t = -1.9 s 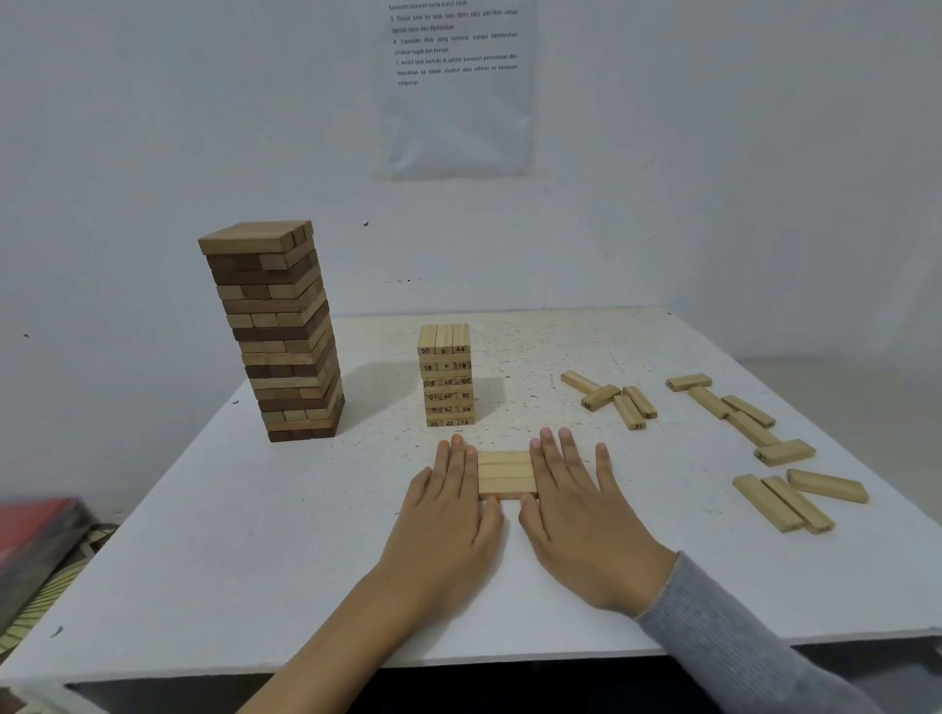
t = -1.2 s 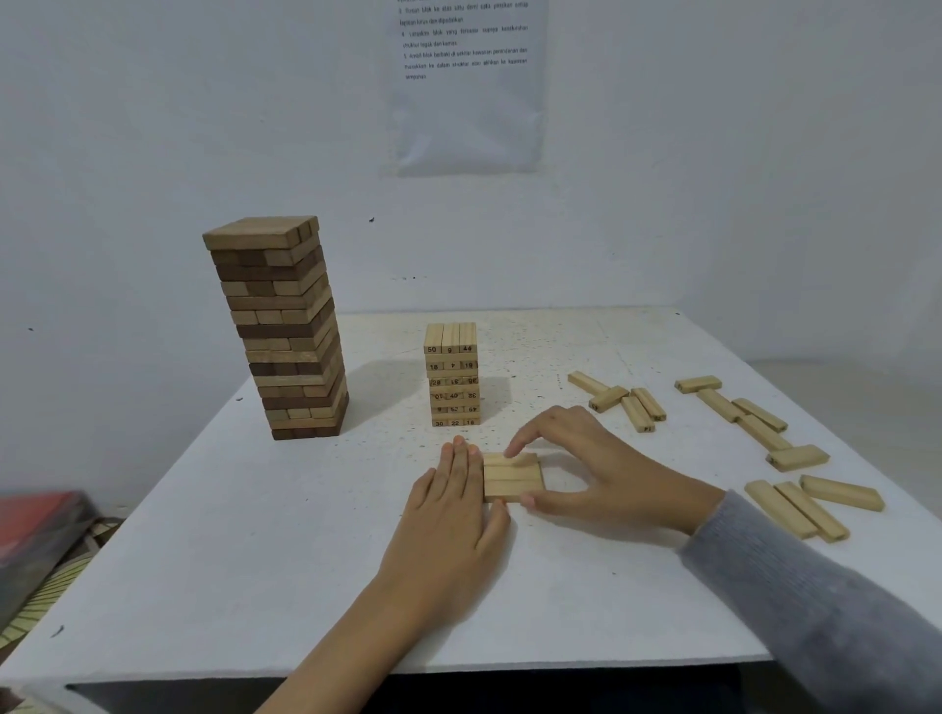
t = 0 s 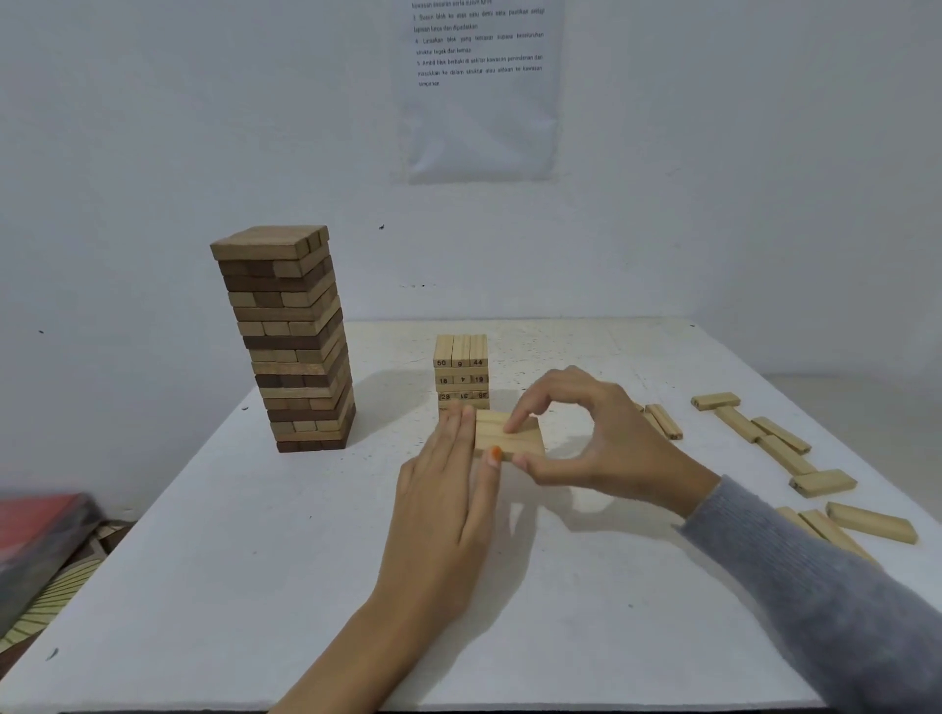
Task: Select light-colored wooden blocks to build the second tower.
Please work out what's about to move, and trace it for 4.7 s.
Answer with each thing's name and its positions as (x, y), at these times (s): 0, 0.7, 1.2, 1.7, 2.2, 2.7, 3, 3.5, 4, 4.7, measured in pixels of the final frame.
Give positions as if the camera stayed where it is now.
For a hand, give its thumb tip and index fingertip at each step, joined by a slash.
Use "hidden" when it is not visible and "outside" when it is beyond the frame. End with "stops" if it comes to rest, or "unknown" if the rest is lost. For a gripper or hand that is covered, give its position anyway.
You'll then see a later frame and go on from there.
row of three light wooden blocks: (506, 434) (465, 336) stops
left hand: (493, 456)/(479, 391) (434, 339)/(443, 312) (436, 350)/(438, 317) (435, 342)/(428, 319) (414, 321)/(432, 305) (429, 323)/(465, 324) (435, 325)/(470, 328) (435, 330)/(468, 328) (484, 354)/(506, 329) (830, 505)/(835, 485)
right hand: (512, 464)/(508, 434) (464, 357)/(466, 332) (462, 362)/(461, 335) (467, 331)/(465, 313) (492, 324)/(486, 322) (484, 328)/(478, 327) (479, 318)/(473, 324) (486, 317)/(482, 319) (549, 325)/(533, 307) (846, 468)/(825, 455)

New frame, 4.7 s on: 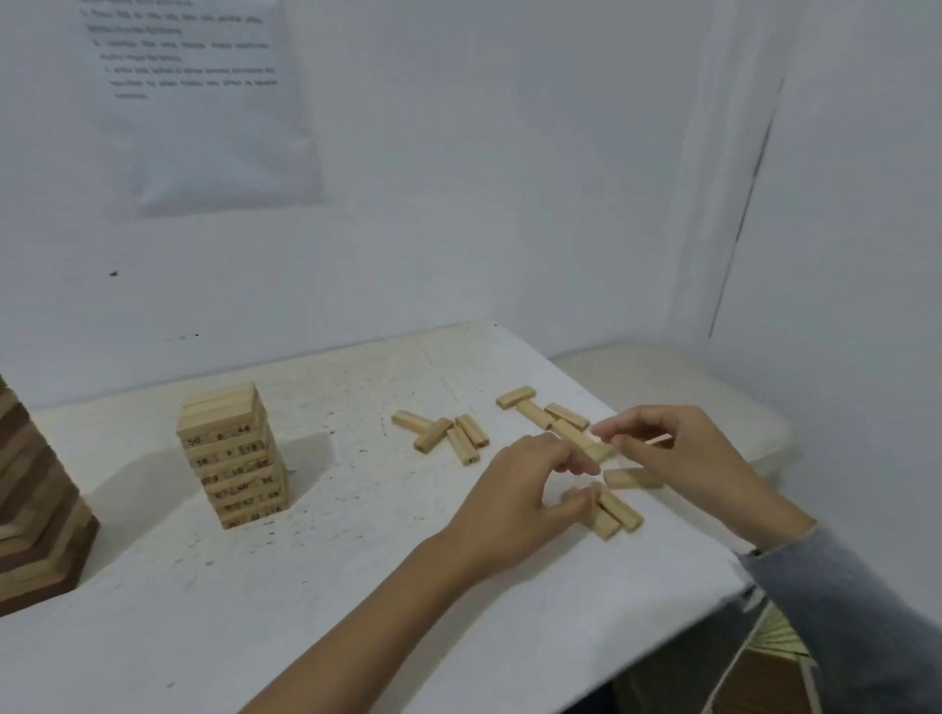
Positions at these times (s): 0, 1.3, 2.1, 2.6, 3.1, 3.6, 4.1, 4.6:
light wooden block: (599, 520) (530, 437) (347, 533) (337, 554) (333, 547) (341, 543) (338, 546) (339, 552)
light wooden block: (603, 450) (603, 456) (376, 512) (358, 535) (357, 535) (356, 535) (356, 540) (358, 547)
light wooden block: (633, 478) hidden (402, 482) (393, 498) (389, 511) (378, 525) (380, 530) (383, 536)
left hand: (599, 484)/(601, 463) (540, 432)/(553, 438) (343, 513)/(358, 494) (326, 525)/(339, 507) (344, 574)/(337, 491) (353, 574)/(337, 490) (356, 573)/(338, 492) (359, 582)/(340, 497)
right hand: (611, 441)/(592, 435) (601, 458)/(605, 449) (357, 516)/(365, 480) (338, 519)/(344, 490) (377, 486)/(371, 478) (374, 563)/(349, 481) (374, 572)/(349, 457) (377, 577)/(349, 470)

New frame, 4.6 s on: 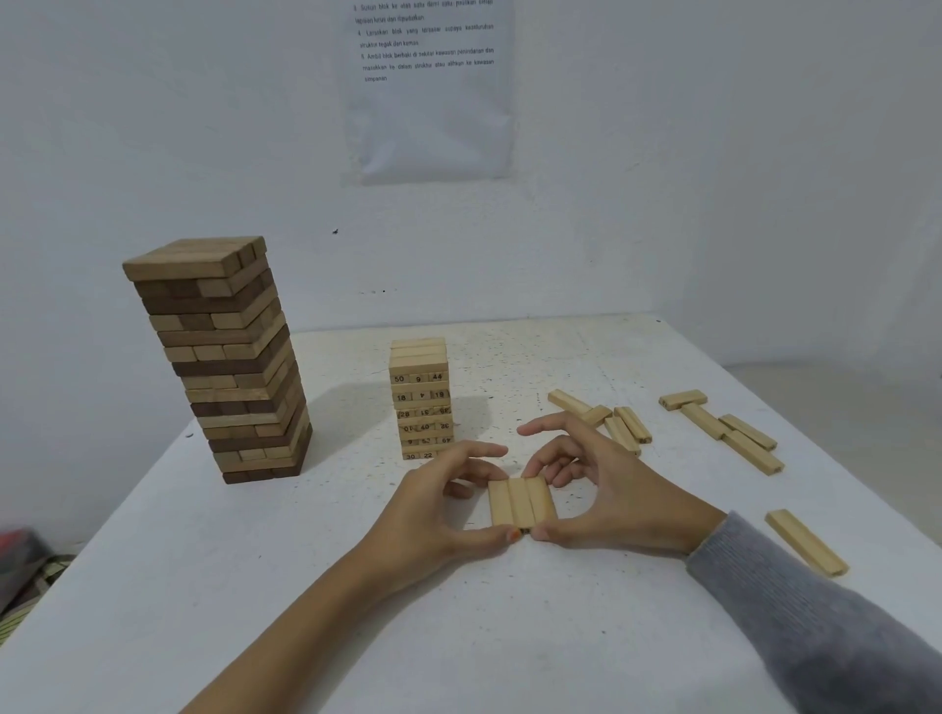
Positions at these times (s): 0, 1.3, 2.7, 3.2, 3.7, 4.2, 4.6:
light wooden block: (500, 504) (397, 320) (398, 345) stops
light wooden block: (521, 504) (417, 318) (417, 345) stops
light wooden block: (542, 501) (437, 317) (437, 344) stops
left hand: (517, 536)/(508, 455) (407, 332)/(418, 283) (375, 286)/(387, 262) (358, 294)/(380, 305) (390, 297)/(432, 327) (388, 296)/(429, 323) (404, 299)/(422, 259)
right hand: (533, 536)/(519, 432) (426, 341)/(428, 269) (450, 284)/(441, 277) (457, 317)/(458, 317) (438, 318)/(425, 331) (440, 316)/(427, 331) (497, 315)/(479, 300)

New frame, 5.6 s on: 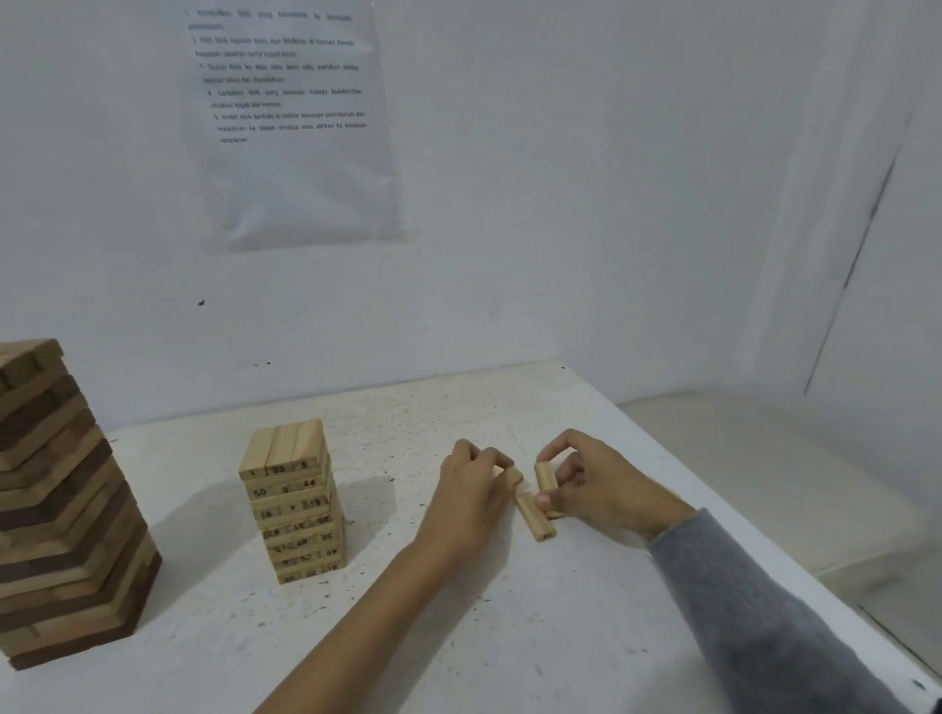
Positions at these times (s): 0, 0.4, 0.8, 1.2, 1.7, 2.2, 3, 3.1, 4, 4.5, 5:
light wooden block: (508, 480) (560, 479) (620, 479) (545, 506) (374, 620) (360, 640) (402, 645) (401, 646) (411, 622) (406, 627) (404, 630)
light wooden block: (650, 487) (650, 487) (652, 483) (600, 468) (423, 607) (408, 615) (396, 620) (395, 623) (406, 601) (402, 606) (400, 610)
light wooden block: (548, 486) (613, 480) (676, 474) (635, 476) (448, 574) (425, 584) (387, 601) (387, 602) (402, 583) (397, 587) (394, 589)
left hand: (513, 466)/(512, 455) (550, 435)/(572, 443) (601, 451)/(621, 463) (548, 479)/(550, 464) (380, 580)/(397, 562) (344, 618)/(369, 574) (391, 667)/(383, 573) (383, 684)/(383, 578) (365, 666)/(384, 569) stops
right hand: (537, 501)/(539, 468) (634, 430)/(620, 420) (623, 486)/(649, 485) (582, 467)/(577, 456) (393, 598)/(408, 564) (435, 546)/(409, 534) (410, 627)/(393, 540) (421, 622)/(432, 522) (443, 597)/(466, 592) (413, 641)/(431, 538) (402, 645)/(390, 605)

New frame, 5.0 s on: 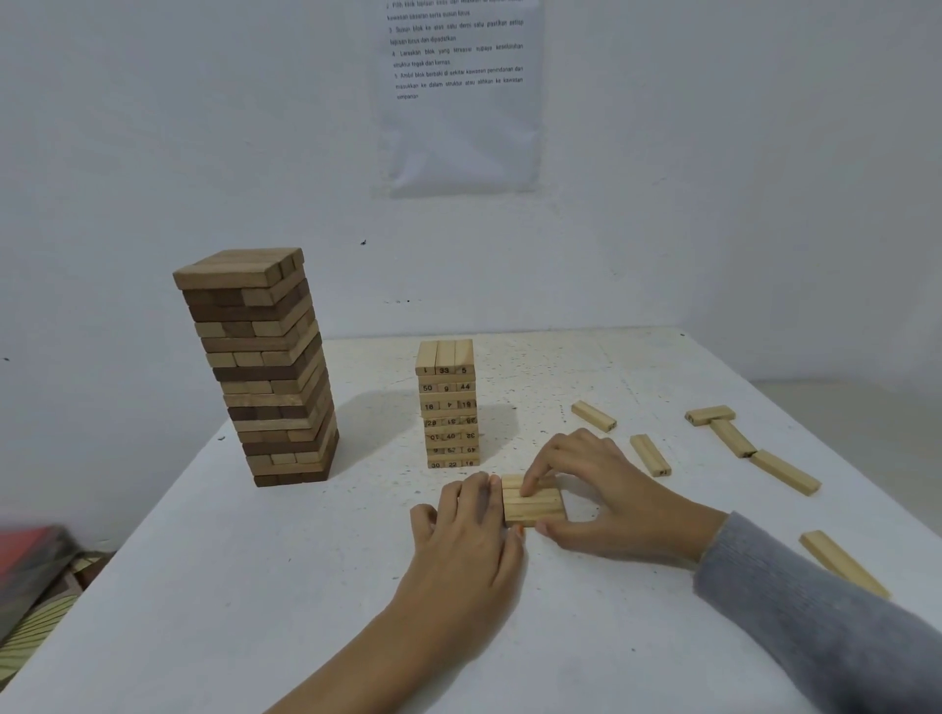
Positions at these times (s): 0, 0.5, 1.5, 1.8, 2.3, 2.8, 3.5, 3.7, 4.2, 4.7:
light wooden block: (534, 514) (535, 509) (447, 324) (444, 342) (445, 356) stops
light wooden block: (531, 498) (532, 493) (449, 313) (446, 333) (446, 346) stops
light wooden block: (527, 481) (527, 477) (450, 302) (446, 323) (446, 336) stops
left hand: (510, 523)/(516, 474) (517, 530)/(521, 519) (410, 324)/(424, 290) (411, 344)/(425, 316) (412, 357)/(425, 332) (391, 334)/(398, 312) (425, 360)/(414, 318) (420, 360)/(413, 319) (407, 340)/(396, 297) (622, 422)/(642, 397)
right hand: (533, 523)/(521, 494) (525, 521)/(523, 488) (443, 340)/(443, 310) (438, 356)/(438, 328) (438, 368)/(437, 342) (516, 297)/(496, 281) (463, 352)/(478, 320) (462, 353)/(476, 320) (485, 330)/(488, 302) (666, 408)/(639, 389)

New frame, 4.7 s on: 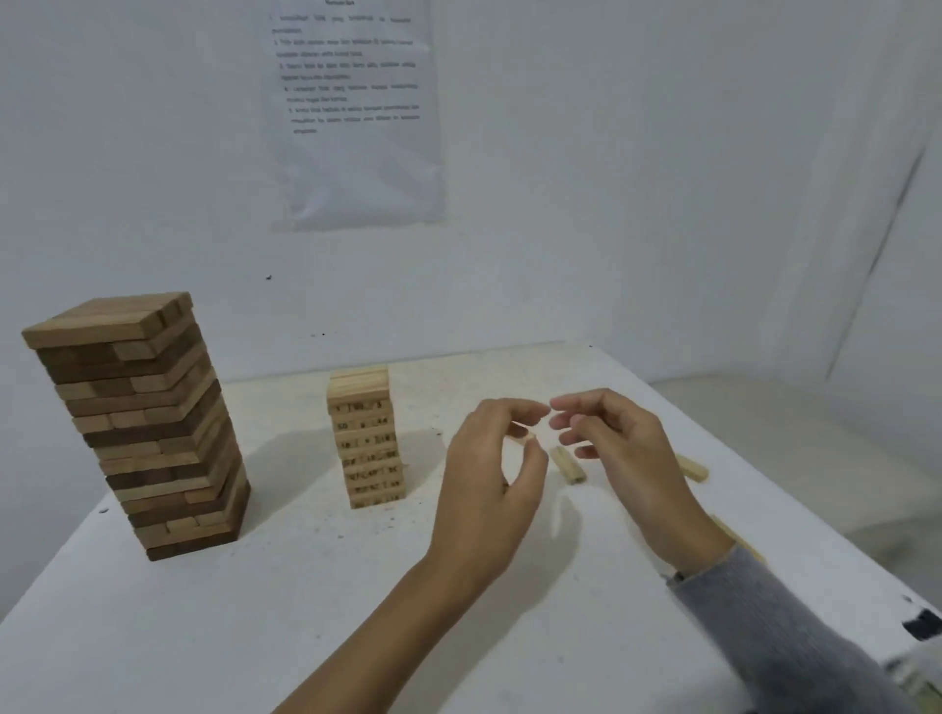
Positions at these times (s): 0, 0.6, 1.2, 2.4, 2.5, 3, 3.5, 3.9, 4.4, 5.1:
light wooden block: (567, 465) (575, 466) hidden (445, 532) (444, 534) (452, 524) stops
light wooden block: (692, 468) (692, 468) (674, 460) (473, 523) stops
light wooden block: (739, 542) (710, 525) hidden hidden hidden (514, 509) (490, 510) stops
left hand: (536, 442)/(553, 416) (593, 462)/(576, 448) (606, 433)/(616, 454) (450, 501)/(452, 482) (445, 503)/(452, 485) (468, 539)/(461, 480) (473, 544)/(461, 474) (471, 546)/(460, 474) (473, 545)/(456, 470) (475, 548)/(452, 470)
right hand: (577, 423)/(551, 407) (690, 517)/(695, 495) (680, 446)/(676, 434) (445, 517)/(459, 491) (460, 482)/(461, 480) (478, 491)/(471, 475) (489, 541)/(460, 466) (484, 547)/(458, 462) stops

